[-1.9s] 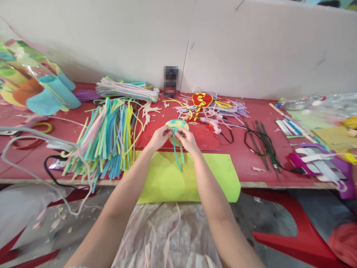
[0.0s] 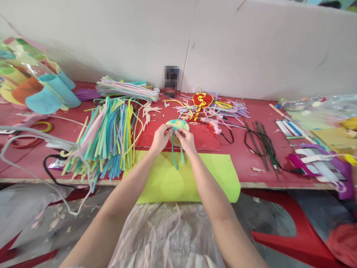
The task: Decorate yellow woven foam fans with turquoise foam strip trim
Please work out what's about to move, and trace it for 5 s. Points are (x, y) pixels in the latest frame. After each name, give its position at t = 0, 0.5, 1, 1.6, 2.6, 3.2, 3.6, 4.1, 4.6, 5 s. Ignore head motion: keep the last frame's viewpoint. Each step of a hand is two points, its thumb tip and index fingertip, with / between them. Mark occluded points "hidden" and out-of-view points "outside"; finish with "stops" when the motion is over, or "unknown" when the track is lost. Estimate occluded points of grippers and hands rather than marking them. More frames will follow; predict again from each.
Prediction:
left hand: (172, 130)/(174, 128) (170, 129)/(170, 129) (171, 130)/(171, 130) (172, 131)/(172, 131) (171, 131)/(172, 131) (171, 131)/(171, 133) (170, 128)/(170, 133) (173, 131)/(173, 132) (173, 132)/(170, 136) (172, 131)/(171, 135)

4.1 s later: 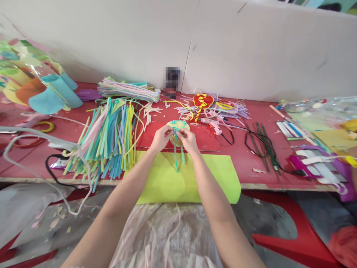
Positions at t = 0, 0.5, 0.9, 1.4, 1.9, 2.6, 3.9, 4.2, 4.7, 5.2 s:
left hand: (173, 132)/(174, 132) (174, 132)/(171, 136) (173, 131)/(171, 135) (174, 133)/(172, 137) (175, 134)/(172, 138) (175, 134)/(172, 138) (175, 134)/(175, 139) (175, 134)/(175, 138) (176, 136)/(178, 139) (175, 132)/(174, 137)

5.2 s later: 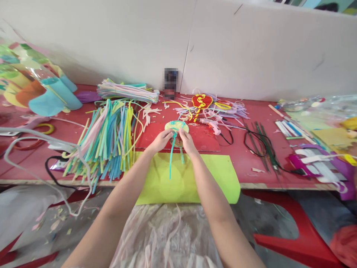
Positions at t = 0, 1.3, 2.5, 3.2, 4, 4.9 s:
turquoise pipe cleaner strip: (175, 137) (173, 135) (173, 135) (180, 129) (175, 130) (179, 133)
left hand: (174, 133)/(173, 137) (171, 130)/(169, 135) (171, 130)/(171, 135) (165, 125)/(168, 127) (175, 134)/(173, 140) (171, 135)/(174, 139)
right hand: (179, 130)/(179, 138) (174, 133)/(174, 135) (174, 134)/(176, 137) (182, 130)/(182, 131) (181, 140)/(177, 140) (179, 136)/(179, 139)

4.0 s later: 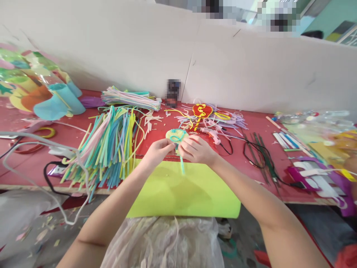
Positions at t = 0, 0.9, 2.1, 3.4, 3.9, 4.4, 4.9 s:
turquoise pipe cleaner strip: (177, 140) (180, 143) (176, 146) (172, 147) stops
left hand: (177, 145)/(174, 150) (172, 144)/(175, 148) (172, 148)/(172, 145) stops
right hand: (182, 150)/(178, 150) (180, 145)/(180, 149) (178, 148)/(178, 148) stops

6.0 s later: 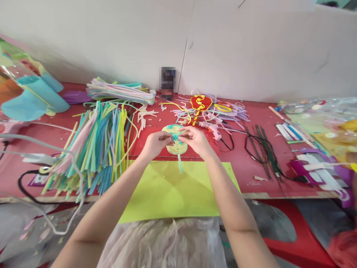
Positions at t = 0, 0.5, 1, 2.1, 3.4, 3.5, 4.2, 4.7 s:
right hand: (179, 138)/(179, 131) (178, 130)/(178, 129) (178, 132)/(178, 129) (178, 136)/(175, 135) (176, 139)/(174, 138) stops

